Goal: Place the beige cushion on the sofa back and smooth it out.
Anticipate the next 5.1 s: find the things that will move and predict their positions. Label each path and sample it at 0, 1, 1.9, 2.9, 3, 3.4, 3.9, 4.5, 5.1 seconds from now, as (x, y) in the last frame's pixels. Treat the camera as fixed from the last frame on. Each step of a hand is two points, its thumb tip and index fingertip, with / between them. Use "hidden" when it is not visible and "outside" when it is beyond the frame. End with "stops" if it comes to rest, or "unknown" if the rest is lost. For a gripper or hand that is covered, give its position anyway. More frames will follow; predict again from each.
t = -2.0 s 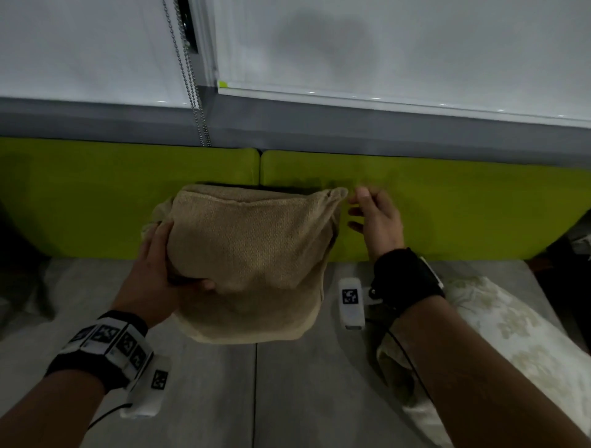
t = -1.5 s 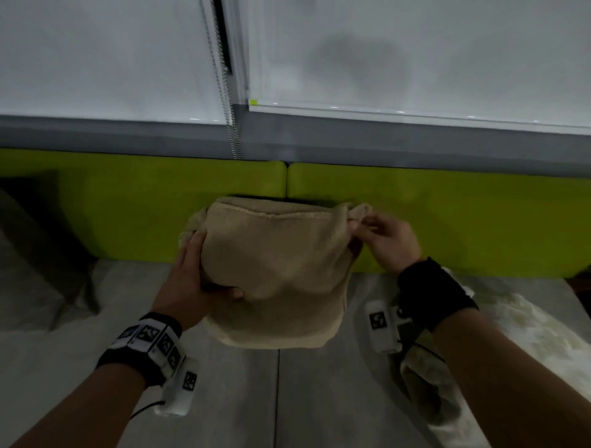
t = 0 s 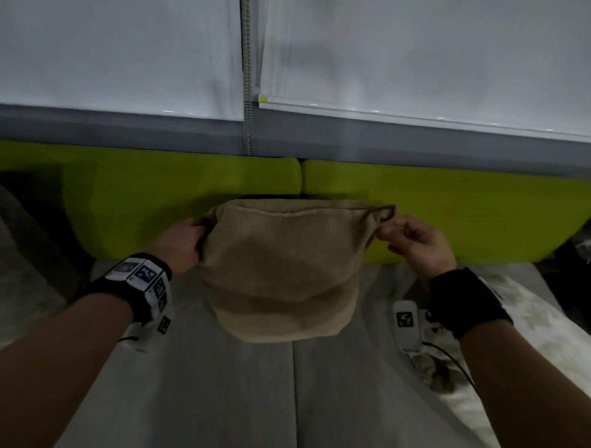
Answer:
beige cushion: (284, 266) (287, 265) (293, 262) (296, 264) (294, 265) (297, 263) stops
left hand: (205, 244)/(210, 237) (177, 198)/(175, 197) (197, 183)/(195, 172) (210, 207)/(204, 180) (200, 203)/(201, 197) (158, 192)/(164, 200) (193, 233)/(198, 240) (293, 283)/(291, 250) (255, 230)/(204, 199)
right hand: (380, 228)/(382, 229) (393, 211)/(385, 203) (403, 204)/(411, 198) (394, 219)/(403, 198) (392, 228)/(390, 219) (408, 205)/(393, 211) (388, 235)/(385, 240) (305, 288)/(299, 256) (346, 239)/(390, 202)

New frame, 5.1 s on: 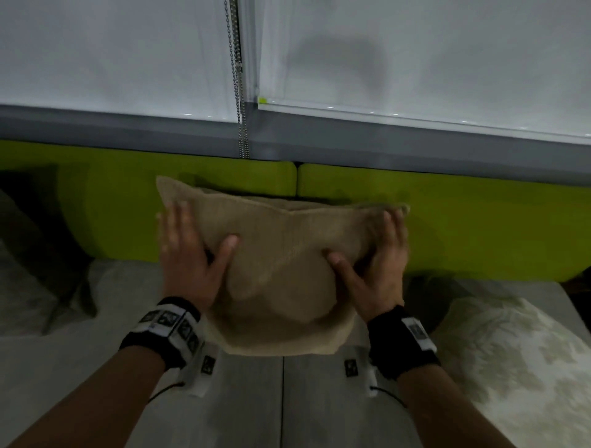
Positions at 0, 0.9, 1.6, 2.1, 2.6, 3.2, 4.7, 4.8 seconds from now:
beige cushion: (282, 271) (280, 275) (278, 277) (278, 275) (272, 274) (269, 277) (298, 289) (297, 290)
left hand: (234, 237)/(185, 203) (167, 236)/(160, 240) (177, 199)/(152, 184) (173, 178)/(171, 173) (230, 242)/(234, 216) (233, 390)/(228, 380) (231, 246)/(187, 214) (225, 263)/(188, 242)
right hand: (330, 251)/(384, 211) (395, 253)/(395, 247) (398, 222)/(409, 211) (393, 204)/(389, 215) (313, 261)/(315, 225) (260, 276)/(259, 237) (335, 331)/(372, 288) (332, 339)/(369, 287)

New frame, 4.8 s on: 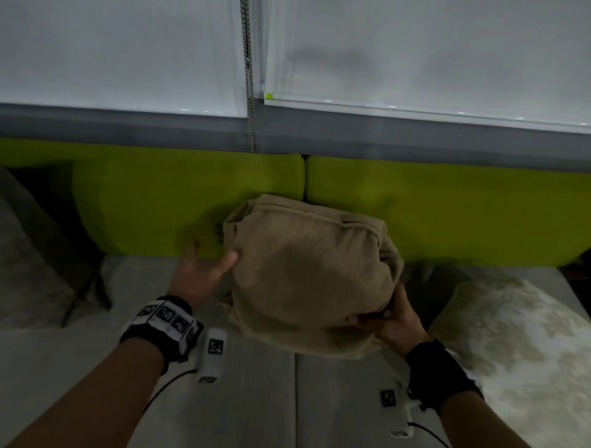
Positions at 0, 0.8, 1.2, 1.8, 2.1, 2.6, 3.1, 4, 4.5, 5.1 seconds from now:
beige cushion: (309, 276) (302, 271) (296, 279) (299, 280) (302, 280) (313, 274) (310, 272) (312, 263) (302, 251) (304, 257)
left hand: (242, 249)/(202, 234) (222, 219)/(235, 216) (224, 242)/(226, 248) (219, 245)/(217, 249) (218, 245)/(206, 245) (225, 244)/(228, 232) (192, 217)/(189, 218) (212, 174)/(200, 166) (310, 291)/(288, 225) (303, 296)/(279, 231)
right hand: (346, 319)/(379, 270) (380, 227)/(370, 229) (358, 252)/(350, 237) (371, 233)/(380, 218) (405, 211)/(418, 205) (432, 205)/(431, 207) (441, 207)/(438, 210) (441, 201)/(445, 182) (345, 225)/(360, 195) (412, 223)/(409, 226)

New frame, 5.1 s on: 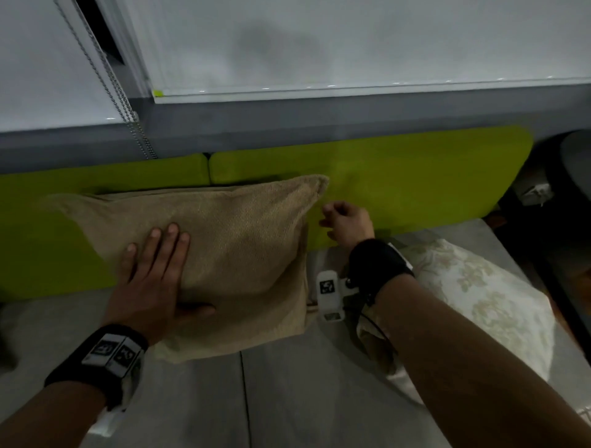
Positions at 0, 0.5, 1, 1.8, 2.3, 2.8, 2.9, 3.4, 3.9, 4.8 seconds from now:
beige cushion: (220, 263) (219, 261) (219, 263) (255, 266) (261, 267) (256, 258) (256, 261) (245, 258) (248, 264) (239, 252)
left hand: (216, 308)/(184, 242) (217, 302)/(187, 238) (214, 299)/(186, 238) (73, 219)/(70, 195) (136, 276)/(128, 236) (133, 222)/(123, 194) (96, 209)/(72, 186) (34, 196)/(49, 208) (161, 328)/(145, 280) (170, 317)/(122, 269)
right hand: (324, 206)/(321, 210) (317, 214)/(320, 216) (227, 266)/(219, 230) (302, 193)/(311, 203) (236, 244)/(240, 212) (224, 244)/(237, 190) (230, 247)/(241, 195) (313, 175)/(317, 189) (253, 329)/(285, 253) (257, 305)/(285, 252)

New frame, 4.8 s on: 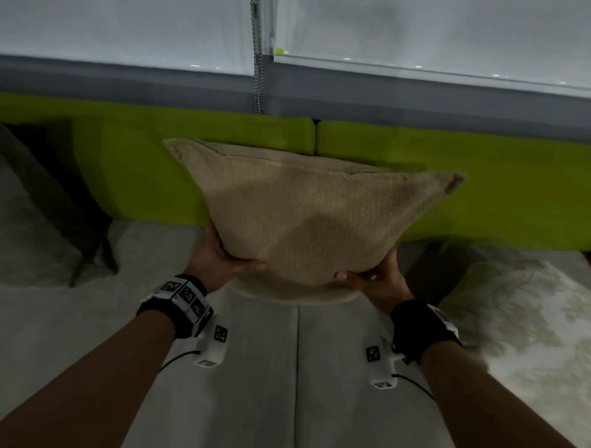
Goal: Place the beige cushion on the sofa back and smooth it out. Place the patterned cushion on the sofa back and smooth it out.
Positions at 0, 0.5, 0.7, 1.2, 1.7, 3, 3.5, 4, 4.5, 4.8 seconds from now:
beige cushion: (303, 224) (303, 226) (300, 232) (435, 269) stops
cream floral patterned cushion: (528, 342) (528, 342) (528, 342) (528, 342) (541, 365) outside outside outside outside outside
left hand: (264, 263)/(226, 210) (252, 249)/(233, 217) (253, 259)/(237, 232) (379, 328)/(369, 309) (558, 299)/(490, 286) outside/(559, 230) outside/(586, 206) outside/(561, 206) outside outside/(584, 205)
right hand: (341, 275)/(378, 231) (343, 267)/(384, 227) (327, 273)/(376, 225) (543, 391)/(573, 371) outside outside outside outside outside outside

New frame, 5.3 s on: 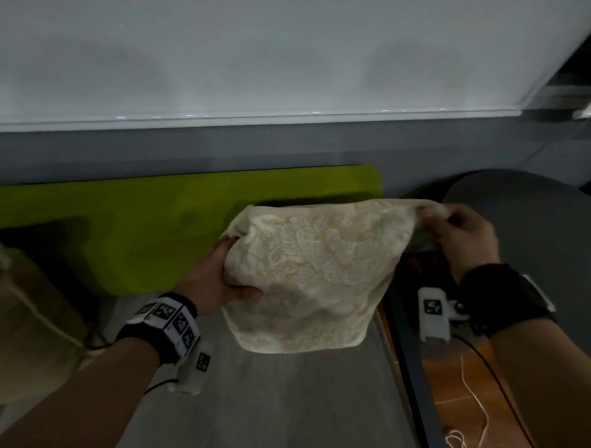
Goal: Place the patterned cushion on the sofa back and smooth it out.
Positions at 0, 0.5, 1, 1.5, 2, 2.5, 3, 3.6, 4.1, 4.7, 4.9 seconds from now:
cream floral patterned cushion: (312, 272) (311, 275) (305, 274) (321, 267) (303, 273) (307, 276) (299, 267) (299, 256) (296, 261) (293, 267) (301, 268)
left hand: (261, 293)/(248, 236) (236, 242)/(238, 240) (195, 229)/(191, 211) (103, 193)/(122, 205) (300, 281)/(303, 253) (224, 220)/(206, 206) (191, 190)/(175, 190) (287, 267)/(279, 230) (265, 258)/(195, 227) (193, 225)/(168, 242) (205, 216)/(187, 231)
right hand: (419, 209)/(424, 213) (404, 224)/(410, 232) (424, 212)/(423, 216) (442, 217)/(442, 224) (317, 305)/(313, 263) (412, 204)/(437, 190) (407, 188)/(419, 184) (344, 245)/(360, 208) (357, 264)/(382, 229) (414, 236)/(413, 242) (407, 233)/(403, 238)

